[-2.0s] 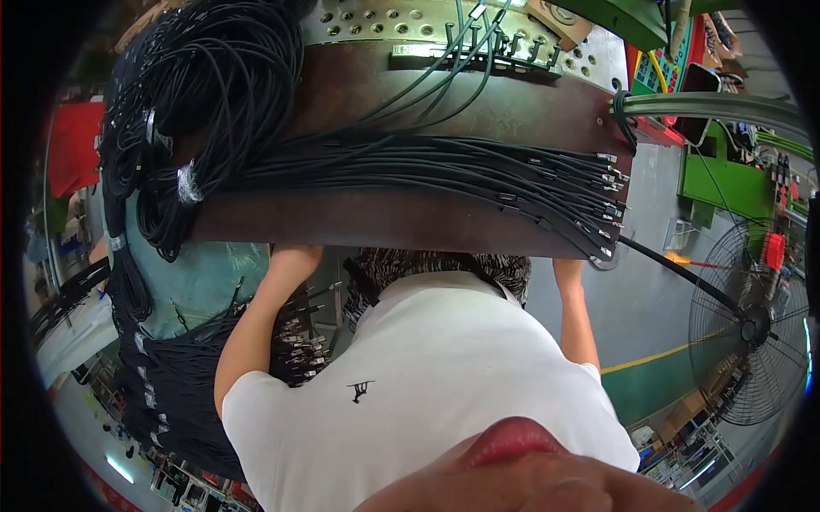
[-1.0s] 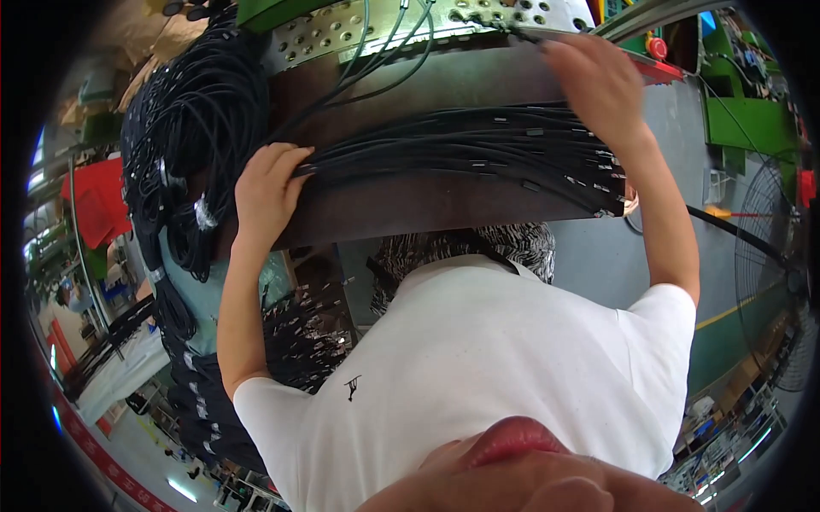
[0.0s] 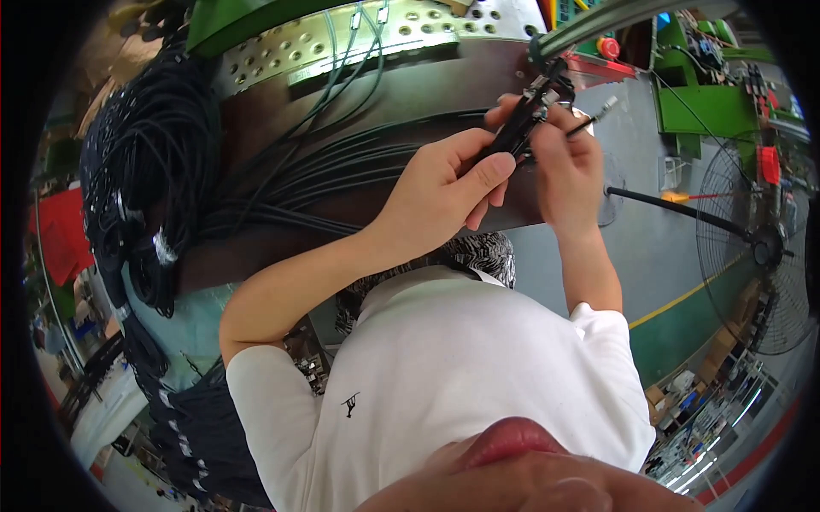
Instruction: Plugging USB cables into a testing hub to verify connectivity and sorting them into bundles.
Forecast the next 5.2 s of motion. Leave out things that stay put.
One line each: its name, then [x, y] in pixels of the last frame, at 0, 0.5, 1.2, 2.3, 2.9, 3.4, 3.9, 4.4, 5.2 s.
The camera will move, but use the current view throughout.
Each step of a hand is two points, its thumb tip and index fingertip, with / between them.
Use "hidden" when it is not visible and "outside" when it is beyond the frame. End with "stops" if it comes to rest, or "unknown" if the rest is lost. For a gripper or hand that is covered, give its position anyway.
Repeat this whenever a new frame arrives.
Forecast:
slotted metal fixture bar: [374, 59] [368, 58] [416, 101] stops
bunch of black USB cables: [502, 143] [382, 155] [415, 180] [307, 186] [404, 173] [417, 160] [416, 159] [409, 150] [424, 213]
left hand: [515, 164]/[515, 175] [388, 159]/[412, 164] [421, 183]/[439, 204] [290, 171]/[347, 160] [396, 178]/[442, 210] [419, 176]/[457, 201] [423, 169]/[450, 183] [390, 143]/[458, 154] [284, 182]/[286, 182]
right hand: [557, 125]/[517, 102] [436, 61]/[443, 24] [441, 113]/[427, 103] [451, 94]/[444, 83] [434, 118]/[428, 112] [422, 67]/[408, 87] [482, 103]/[477, 80] [472, 96]/[468, 87] [366, 133]/[355, 116]

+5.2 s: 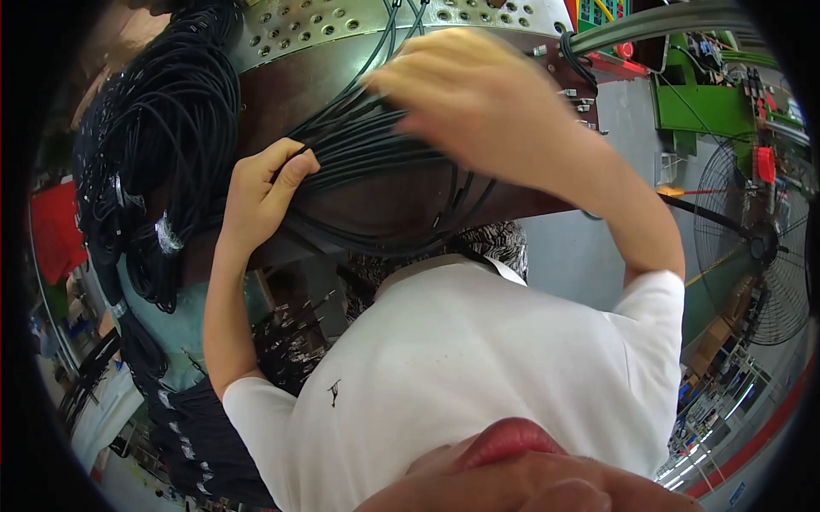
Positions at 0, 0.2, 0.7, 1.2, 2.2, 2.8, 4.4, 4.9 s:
slotted metal fixture bar: [456, 85] [456, 85] [456, 85] [456, 85] [494, 84] [467, 84] [459, 84] [459, 84]
bunch of black USB cables: [387, 45] [387, 45] [387, 45] [387, 45] [387, 45] [387, 45] [401, 31] [409, 22]
bunch of black USB cables: [455, 198] [457, 192] [460, 181] [457, 202] [505, 146] [485, 138] [478, 154] [478, 154]
left hand: [309, 161]/[308, 161] [308, 150]/[308, 147] [359, 124]/[353, 120] [268, 155]/[272, 179] [458, 105]/[480, 83] [389, 110]/[415, 98] outside outside
right hand: [410, 113]/[401, 93] [357, 111]/[368, 78] [402, 107]/[412, 99] [332, 156]/[338, 142] [518, 93]/[525, 76] [520, 92]/[526, 81] outside outside

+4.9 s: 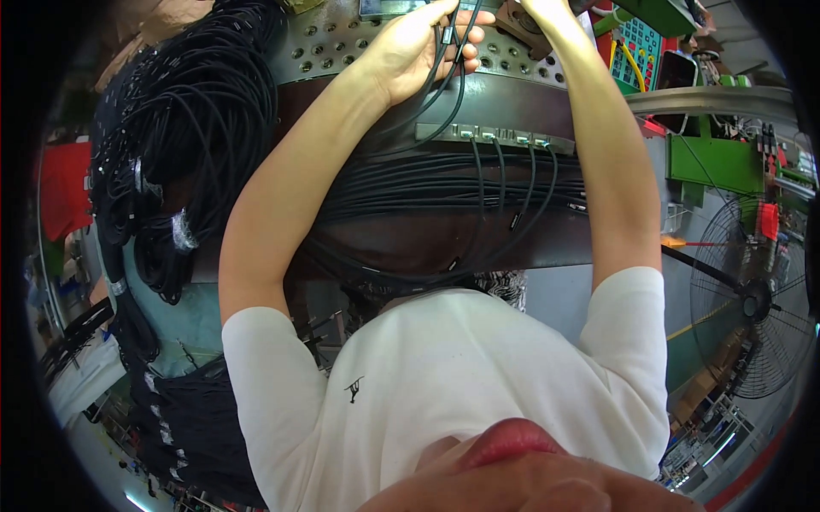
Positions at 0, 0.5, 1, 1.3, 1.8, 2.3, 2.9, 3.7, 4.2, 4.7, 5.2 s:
slotted metal fixture bar: [495, 134] [495, 134] [495, 134] [433, 82] [434, 39] [435, 14] [432, 12] [429, 11] hidden hidden hidden
slotted metal fixture bar: hidden [420, 63] [433, 67] [433, 67] [433, 67] [433, 67] [433, 67] [433, 67] [433, 67] [433, 67] [482, 102]
black plastic molding runner: hidden [421, 68] [434, 78] [434, 78] [434, 78] [434, 78] [434, 78] [434, 78] [434, 78] [434, 78] [477, 106]
bunch of black USB cables: [448, 64] [239, 114] hidden hidden hidden hidden hidden hidden hidden hidden hidden
bunch of black USB cables: [510, 211] [510, 211] [510, 211] [472, 193] [404, 76] [426, 94] [424, 97] stops
left hand: [463, 2]/[481, 16] [218, 101]/[212, 150] [169, 108]/[194, 94] [483, 162]/[494, 187] outside outside outside [314, 276]/[309, 262] [314, 262]/[309, 248] [277, 256]/[292, 234] [442, 194]/[453, 171]
right hand: outside [484, 52]/[491, 56] [496, 125]/[500, 100] [480, 97]/[475, 72] outside [473, 1]/outside outside [546, 257]/[547, 246] [549, 237]/[550, 229] [635, 181]/[640, 160] [498, 126]/[514, 90]

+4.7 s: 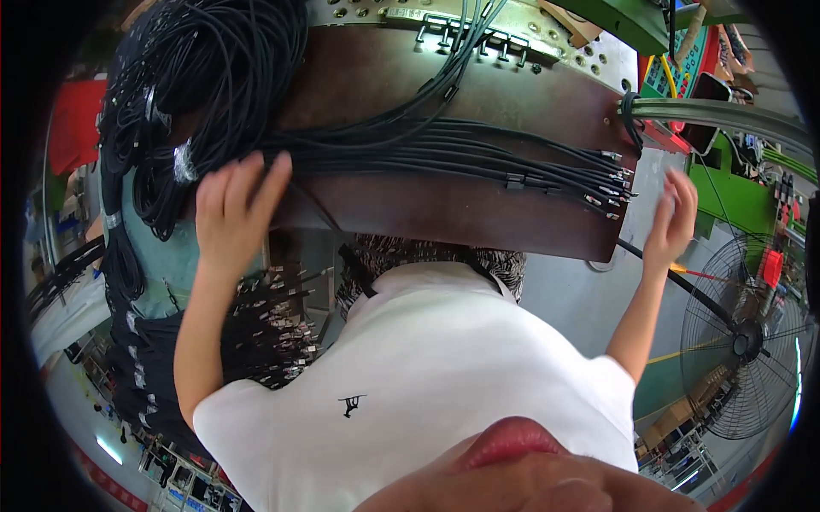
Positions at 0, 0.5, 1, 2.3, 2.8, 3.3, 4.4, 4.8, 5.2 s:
slotted metal fixture bar: [474, 31] [517, 73] [521, 124] stops
black plastic molding runner: [474, 41] [512, 79] [564, 61] hidden hidden hidden hidden hidden hidden
bunch of black USB cables: hidden [488, 152] [493, 148] [470, 188] [465, 177] [436, 182] [445, 150] [455, 181] [504, 204]
left hand: [277, 195]/[297, 173] [461, 160]/[476, 137] [471, 151]/[480, 134] [475, 186]/[490, 204] [463, 183]/[489, 221] [439, 159]/[481, 180] [443, 158]/[429, 198] [405, 183]/[389, 225] [455, 221]/[461, 237]
right hand: [657, 191]/[666, 171] [530, 104]/[552, 72] [591, 75]/[589, 85] [518, 126]/[517, 110] [502, 126]/[496, 112] [526, 126]/[527, 116] [459, 195]/[471, 179] [602, 162]/[613, 152] [575, 132]/[569, 108]

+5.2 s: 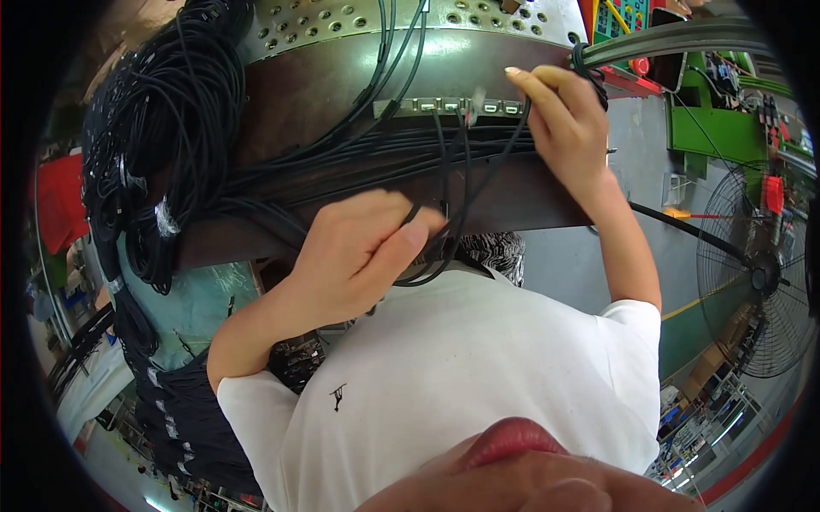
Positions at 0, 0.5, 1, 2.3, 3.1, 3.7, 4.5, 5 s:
slotted metal fixture bar: hidden hidden hidden outside [432, 31] [441, 37] stops
slotted metal fixture bar: [457, 108] [457, 108] [457, 108] [457, 108] [457, 108] [426, 27] outside outside
black plastic molding runner: hidden hidden hidden hidden [428, 43] [447, 48] stops
bunch of black USB cables: [391, 67] [391, 67] [391, 67] [423, 26] [194, 162] hidden hidden hidden
bunch of black USB cables: [455, 192] [464, 176] [475, 159] [484, 187] [484, 187] [395, 68] [398, 49] [397, 48]
left hand: [414, 220]/[428, 234] [453, 183]/[480, 224] [505, 199]/[484, 229] outside [86, 142]/[109, 124] [398, 38]/[425, 75] outside outside
right hand: [529, 100]/[513, 76] [512, 119]/[501, 111] [516, 125]/[510, 108] outside [459, 41]/[457, 16] outside outside outside

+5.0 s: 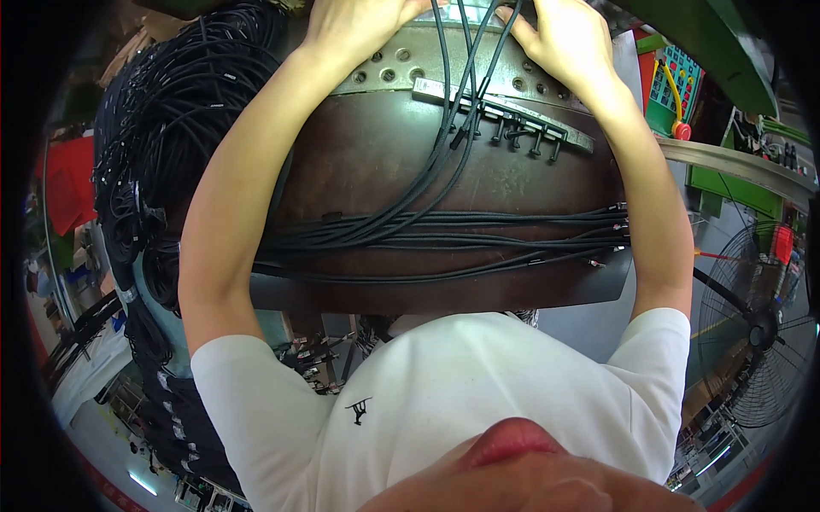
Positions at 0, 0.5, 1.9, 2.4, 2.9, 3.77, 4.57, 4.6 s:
slotted metal fixture bar: [505, 110] [505, 110] [505, 110] [505, 122] [547, 157] stops
black plastic molding runner: [510, 129] [510, 129] [510, 129] [501, 139] [680, 214] hidden hidden hidden
bunch of black USB cables: [457, 115] [452, 116] [449, 139] stops
bunch of black USB cables: hidden hidden hidden hidden [478, 204] [608, 253] [478, 237] [471, 236]
left hand: outside [408, 3]/outside [342, 291]/[333, 273] [462, 280]/[457, 199] [440, 220]/[447, 199] [594, 265]/[590, 263] [481, 251]/[487, 251] [478, 245]/[484, 246]
right hand: [516, 11]/outside [524, 40]/[543, 18] [574, 280]/[580, 271] [497, 150]/[520, 98] [672, 220]/[681, 204] [669, 245]/[635, 212] [522, 213]/[492, 198] [510, 218]/[485, 202]

